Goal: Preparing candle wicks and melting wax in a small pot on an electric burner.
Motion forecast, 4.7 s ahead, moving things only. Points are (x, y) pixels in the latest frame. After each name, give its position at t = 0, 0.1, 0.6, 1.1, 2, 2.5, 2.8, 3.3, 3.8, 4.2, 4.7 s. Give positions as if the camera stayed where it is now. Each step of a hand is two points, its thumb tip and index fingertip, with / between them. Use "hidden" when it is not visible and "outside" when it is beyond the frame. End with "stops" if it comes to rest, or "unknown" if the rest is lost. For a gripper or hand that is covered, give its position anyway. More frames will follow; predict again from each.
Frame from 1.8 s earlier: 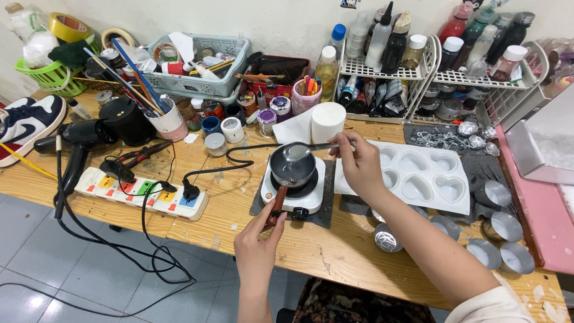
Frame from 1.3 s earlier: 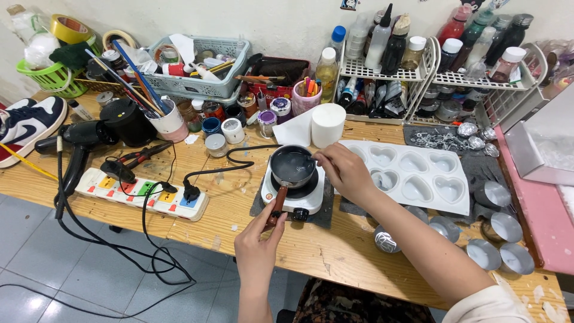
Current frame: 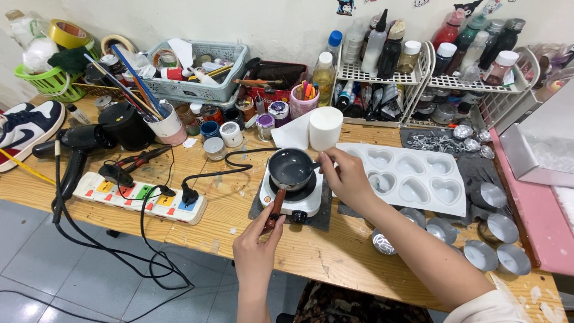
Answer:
metal spoon: (313, 166) (313, 168) (314, 157) (309, 156) (314, 150) (315, 166) (314, 160) (319, 142) (312, 159) (313, 156) (310, 160)
right hand: (320, 158)/(319, 160) (324, 153)/(320, 160) (337, 141)/(328, 148) (318, 161)/(318, 157) (333, 147)/(329, 146) (327, 151)/(321, 158) (340, 139)/(329, 149) (345, 129)/(336, 134) (320, 154)/(319, 153) (339, 138)/(329, 146) (315, 163)/(317, 160)

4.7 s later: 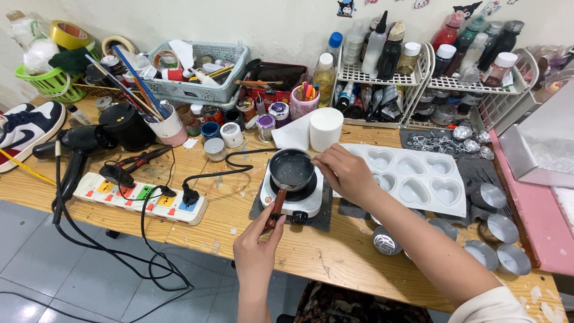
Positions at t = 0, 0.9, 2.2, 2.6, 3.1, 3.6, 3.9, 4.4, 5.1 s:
metal spoon: (310, 161) (315, 147) (313, 159) (318, 167) (318, 150) (313, 156) (306, 175) (311, 183) (318, 180)
left hand: (283, 221)/(274, 202) (283, 221)/(274, 202) (283, 222)/(274, 202) (284, 221)/(275, 202) (283, 221)/(274, 202) (282, 221)/(275, 202) (282, 220)/(274, 202) (283, 219)/(274, 203) (275, 218)/(253, 202)
right hand: (316, 164)/(318, 161) (337, 144)/(333, 144) (319, 163)/(320, 158) (331, 154)/(324, 162) (349, 137)/(338, 141) (327, 164)/(324, 157) (317, 198)/(311, 188) (329, 207)/(318, 185) (461, 316)/(464, 297)

